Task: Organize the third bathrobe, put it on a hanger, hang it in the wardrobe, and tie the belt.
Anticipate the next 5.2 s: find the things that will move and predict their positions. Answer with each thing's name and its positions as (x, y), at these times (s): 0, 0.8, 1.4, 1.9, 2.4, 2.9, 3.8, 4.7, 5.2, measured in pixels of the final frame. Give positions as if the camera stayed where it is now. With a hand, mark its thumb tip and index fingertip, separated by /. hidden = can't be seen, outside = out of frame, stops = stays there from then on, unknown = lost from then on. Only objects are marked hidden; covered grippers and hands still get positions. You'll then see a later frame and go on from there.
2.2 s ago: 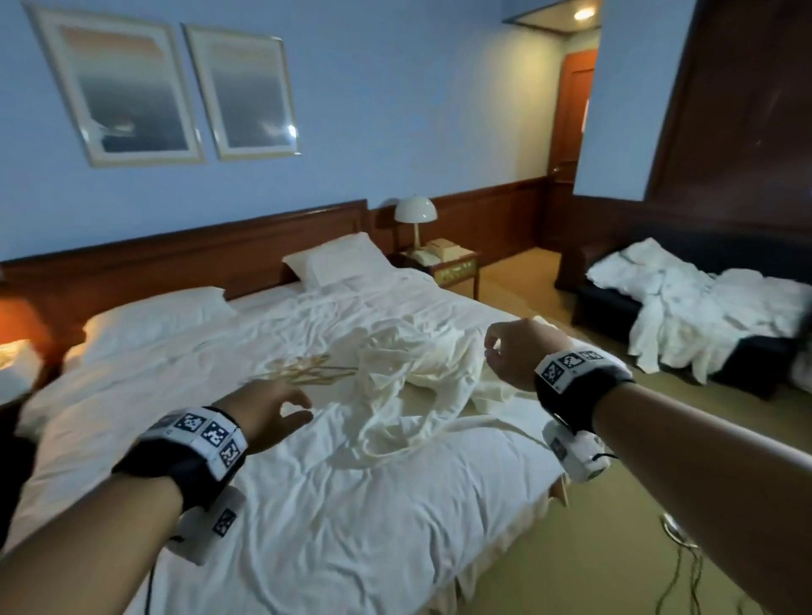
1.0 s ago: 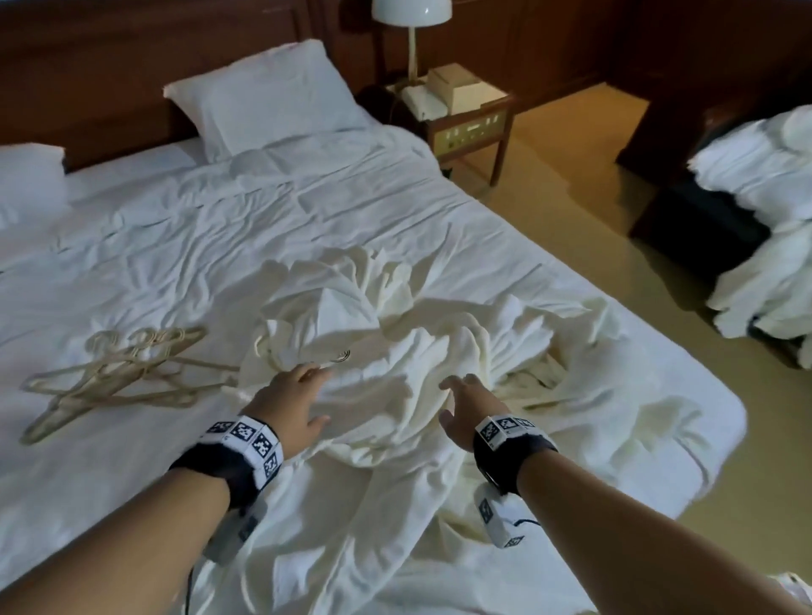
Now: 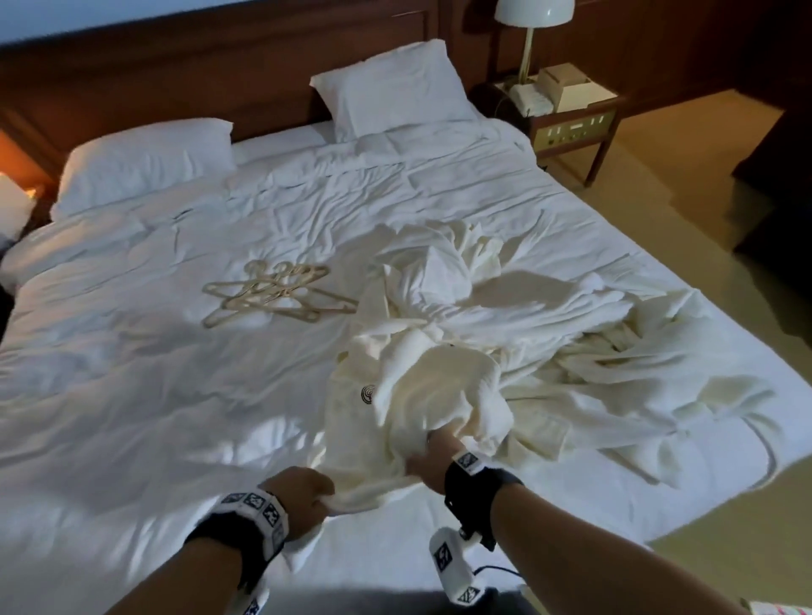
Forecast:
cream bathrobe with round logo: (425, 399) (304, 482) (302, 480) (345, 457) (350, 460) (332, 470) (91, 595) outside outside
beige plastic hanger: (311, 294) (311, 294) (311, 294) (311, 294) (311, 294) (282, 311) outside outside outside
left hand: (330, 504)/(337, 492) outside outside/(39, 598) (237, 570)/(206, 566) (239, 560)/(226, 551) (224, 557)/(220, 557) outside outside outside
right hand: (408, 463)/(424, 447) (275, 608)/(298, 542) (198, 538)/(207, 516) (331, 358)/(340, 353) (333, 332)/(325, 319) (318, 350)/(318, 348) outside outside outside/(59, 425)

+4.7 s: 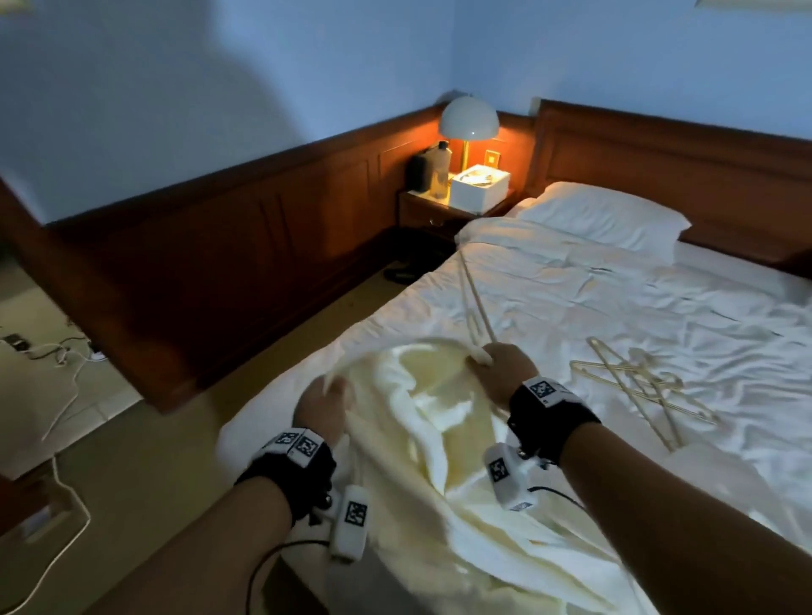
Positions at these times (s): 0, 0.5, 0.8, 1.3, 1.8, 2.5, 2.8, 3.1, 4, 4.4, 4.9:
cream bathrobe with round logo: (450, 476) (556, 531) (574, 529) (617, 550) (630, 551) (619, 564) (631, 581) (613, 591) (613, 590) (599, 589) (613, 598)
beige plastic hanger: (475, 302) (488, 317) (464, 413) (486, 430) (499, 432) (538, 440) (545, 473) (521, 490) (502, 504) (494, 519) (527, 512)
left hand: (348, 374)/(350, 388) (441, 408)/(421, 408) (424, 404)/(437, 414) (497, 451)/(485, 432) (449, 399)/(502, 446) (513, 464)/(516, 487) (456, 458)/(458, 427) (456, 435)/(457, 422) (485, 442)/(467, 435) (472, 452)/(467, 437) (488, 488)/(436, 438)
right hand: (466, 360)/(476, 373) (560, 380)/(599, 412) (559, 415)/(587, 402) (517, 488)/(537, 475) (519, 483)/(527, 491) (533, 404)/(529, 410) (525, 437)/(547, 452) (498, 444)/(517, 466) (491, 460)/(504, 483) (482, 484)/(494, 512) (490, 486)/(506, 496)

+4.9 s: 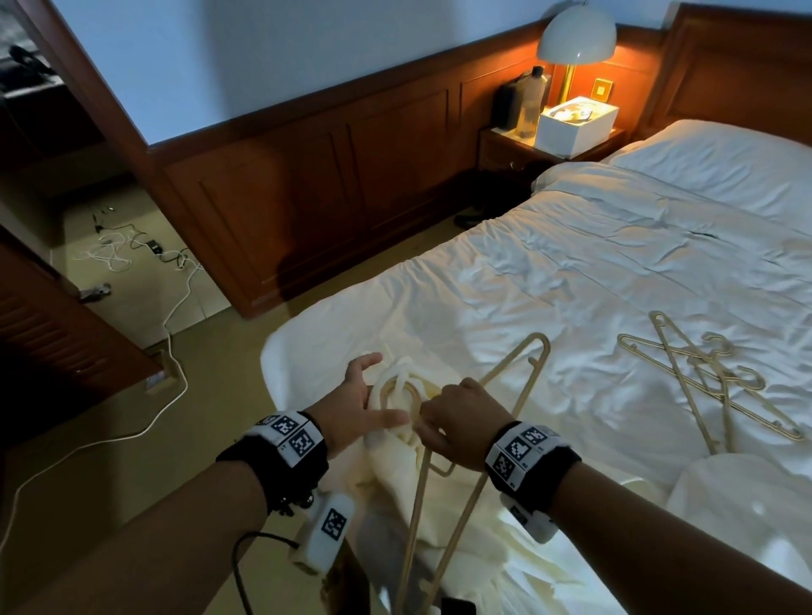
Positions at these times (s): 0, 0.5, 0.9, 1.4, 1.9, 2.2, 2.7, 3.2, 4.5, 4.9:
cream bathrobe with round logo: (463, 533) (454, 539) (444, 541) (444, 534) (364, 425) (200, 253) outside outside outside hidden
beige plastic hanger: (450, 450) (422, 454) (407, 450) (390, 462) (306, 373) (185, 129) outside outside hidden hidden
left hand: (409, 416)/(387, 365) (380, 403)/(386, 397) (407, 460)/(402, 408) (384, 460)/(385, 437) (280, 354)/(284, 352) (116, 104)/(128, 111) unknown
right hand: (418, 417)/(439, 432) (395, 432)/(407, 442) (403, 415)/(391, 415) (415, 397)/(418, 372) (414, 289)/(408, 292) (197, 111)/(176, 94) outside outside unknown

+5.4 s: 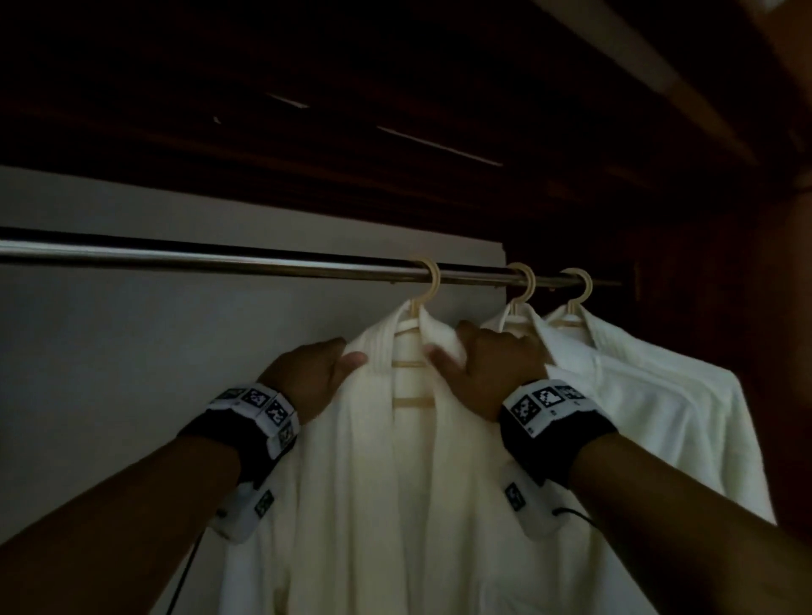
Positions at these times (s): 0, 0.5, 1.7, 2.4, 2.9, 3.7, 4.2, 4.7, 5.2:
cream bathrobe with round logo: (406, 476) (414, 490) (423, 575) (422, 571) (428, 596) outside (391, 609) outside outside
beige plastic hanger: (412, 358) (411, 361) (442, 351) (442, 351) hidden hidden hidden hidden hidden
left hand: (367, 348)/(349, 368) (408, 329)/(379, 336) (344, 547)/(288, 470) outside outside outside outside outside outside
right hand: (430, 349)/(453, 340) (459, 374)/(479, 367) (452, 493)/(492, 417) outside outside outside outside outside outside

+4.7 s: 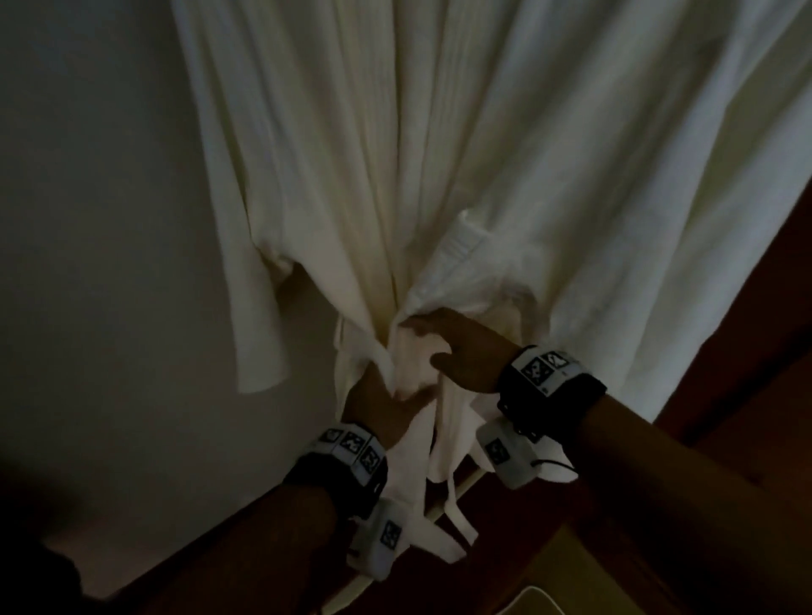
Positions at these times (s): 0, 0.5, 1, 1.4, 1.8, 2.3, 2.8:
cream bathrobe with round logo: (400, 247) (435, 255) (450, 277) (461, 282) (474, 334) (509, 434) (485, 369)
left hand: (437, 385)/(394, 364) (412, 357)/(400, 367) (421, 366)/(421, 375) (425, 396)/(423, 409) (387, 505)/(411, 498) outside outside/(496, 613)
right hand: (435, 358)/(408, 319) (463, 379)/(487, 340) (504, 361)/(492, 364) (557, 446)/(533, 434) (657, 585)/(628, 568) outside outside/(511, 613)

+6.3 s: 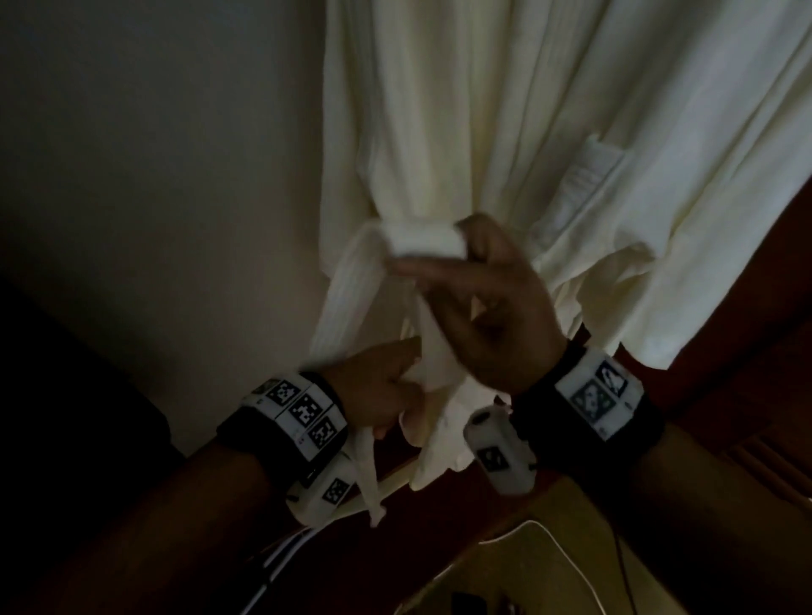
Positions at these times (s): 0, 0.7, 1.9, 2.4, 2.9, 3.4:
cream bathrobe with round logo: (476, 184) (490, 224) (483, 183) (477, 165) (545, 31) outside
left hand: (423, 392)/(441, 387) (441, 426)/(414, 414) (471, 300)/(455, 298) (369, 267)/(368, 261) outside outside
right hand: (427, 279)/(405, 253) (454, 376)/(448, 378) (476, 306)/(470, 341) (534, 289)/(546, 279) outside outside

